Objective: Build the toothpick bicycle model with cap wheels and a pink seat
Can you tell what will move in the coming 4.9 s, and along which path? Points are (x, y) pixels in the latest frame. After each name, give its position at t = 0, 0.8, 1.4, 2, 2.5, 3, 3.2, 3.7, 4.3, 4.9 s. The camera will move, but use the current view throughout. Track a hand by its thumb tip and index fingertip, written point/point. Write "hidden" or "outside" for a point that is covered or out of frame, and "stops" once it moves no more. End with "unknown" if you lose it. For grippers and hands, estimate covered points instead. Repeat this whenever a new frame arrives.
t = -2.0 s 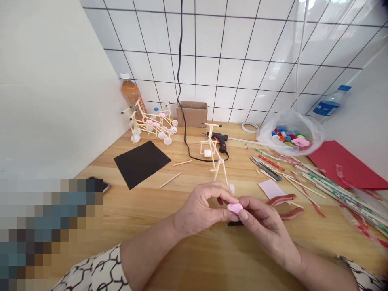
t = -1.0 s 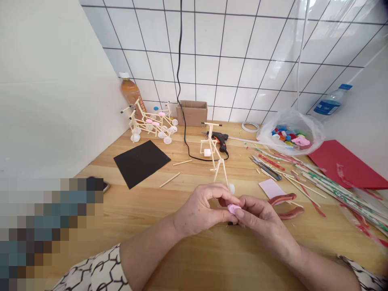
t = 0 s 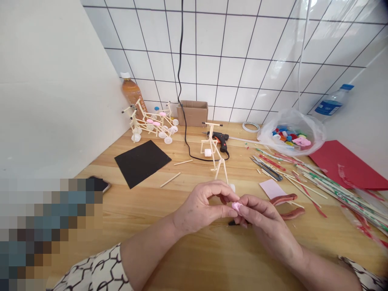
left hand: (241, 214)/(241, 205) (241, 216)/(242, 213) (237, 210)/(240, 204) (242, 220)/(243, 214) (239, 216)/(242, 206) (237, 207)/(241, 202) (235, 206)/(241, 200) (236, 210)/(241, 204) (237, 212)/(240, 207) (240, 212)/(238, 207)
right hand: (237, 207)/(236, 217) (235, 209)/(236, 223) (237, 205)/(236, 218) (233, 210)/(239, 225) (236, 206)/(238, 222) (241, 204)/(236, 218) (246, 199)/(236, 215) (241, 207)/(239, 222) (240, 205)/(237, 220) (235, 208)/(237, 222)

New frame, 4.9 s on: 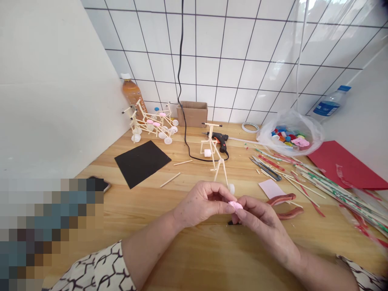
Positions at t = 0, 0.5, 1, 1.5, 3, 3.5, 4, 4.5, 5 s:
pink teardrop-shaped foam seat: (236, 206) (235, 205) (236, 208) (236, 206) (238, 207) (238, 213) (237, 217) (240, 221) (240, 228)
left hand: (239, 211)/(237, 207) (237, 206)/(242, 203) (238, 206)/(242, 207) (235, 202)/(240, 201) (238, 206)/(238, 203) (237, 210)/(241, 208) (237, 215)/(240, 210) (240, 223)/(239, 214) (243, 231)/(243, 218)
right hand: (234, 208)/(236, 221) (240, 199)/(235, 215) (240, 200)/(236, 218) (243, 200)/(237, 217) (239, 214)/(235, 219) (245, 210)/(240, 226) (239, 210)/(238, 227) (238, 210)/(237, 230) (234, 215)/(238, 234)

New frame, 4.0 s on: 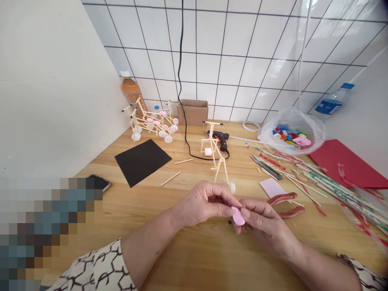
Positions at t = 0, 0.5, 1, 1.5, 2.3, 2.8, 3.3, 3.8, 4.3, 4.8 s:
pink teardrop-shaped foam seat: (238, 217) (240, 220) (241, 227) (237, 208) (238, 211) (236, 212) (236, 205) (237, 207) (235, 210) (236, 204)
left hand: (238, 214)/(241, 209) (241, 222)/(240, 213) (244, 230)/(244, 217) (240, 213)/(238, 209) (238, 211)/(240, 208) (238, 206)/(239, 208) (237, 205)/(239, 201) (240, 215)/(238, 209) (240, 215)/(239, 211) (237, 204)/(237, 199)
right hand: (240, 209)/(239, 226) (239, 209)/(238, 229) (235, 214)/(239, 233) (236, 209)/(237, 219) (238, 208)/(236, 221) (236, 209)/(235, 221) (245, 199)/(237, 216) (235, 207)/(237, 221) (236, 208)/(239, 223) (237, 206)/(237, 217)

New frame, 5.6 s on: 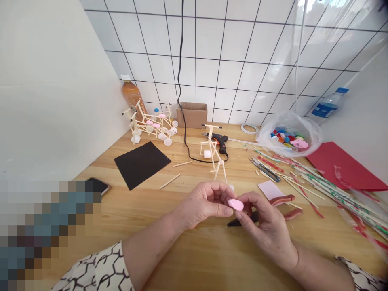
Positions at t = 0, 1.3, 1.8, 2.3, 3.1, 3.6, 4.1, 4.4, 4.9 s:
left hand: (236, 214)/(235, 201) (240, 208)/(233, 204) (240, 206)/(234, 205) (239, 203)/(237, 200) (236, 198)/(236, 198) (235, 199)/(239, 198) (235, 200)/(236, 195) (235, 197)/(237, 197) (233, 192)/(235, 194)
right hand: (237, 211)/(236, 205) (237, 210)/(234, 205) (237, 214)/(235, 204) (237, 210)/(236, 202) (242, 209)/(237, 201) (241, 199)/(239, 200) (240, 199)/(238, 197) (237, 199)/(236, 198) (245, 195)/(237, 199)

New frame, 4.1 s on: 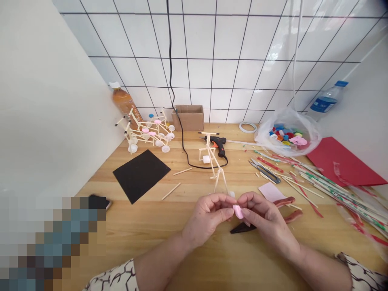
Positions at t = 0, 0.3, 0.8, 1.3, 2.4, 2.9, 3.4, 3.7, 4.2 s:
left hand: (237, 211)/(238, 205) (236, 208)/(239, 207) (234, 205)/(236, 204) (239, 210)/(239, 209) (241, 213)/(242, 213) (241, 214)/(244, 215) (241, 214)/(243, 216) (240, 215)/(241, 215) (237, 209)/(239, 206)
right hand: (241, 209)/(239, 207) (238, 209)/(237, 207) (246, 204)/(239, 208) (237, 212)/(239, 217) (238, 212)/(239, 217) (239, 213)/(240, 220) (238, 214)/(241, 220) (235, 215)/(238, 219) (242, 210)/(239, 213)

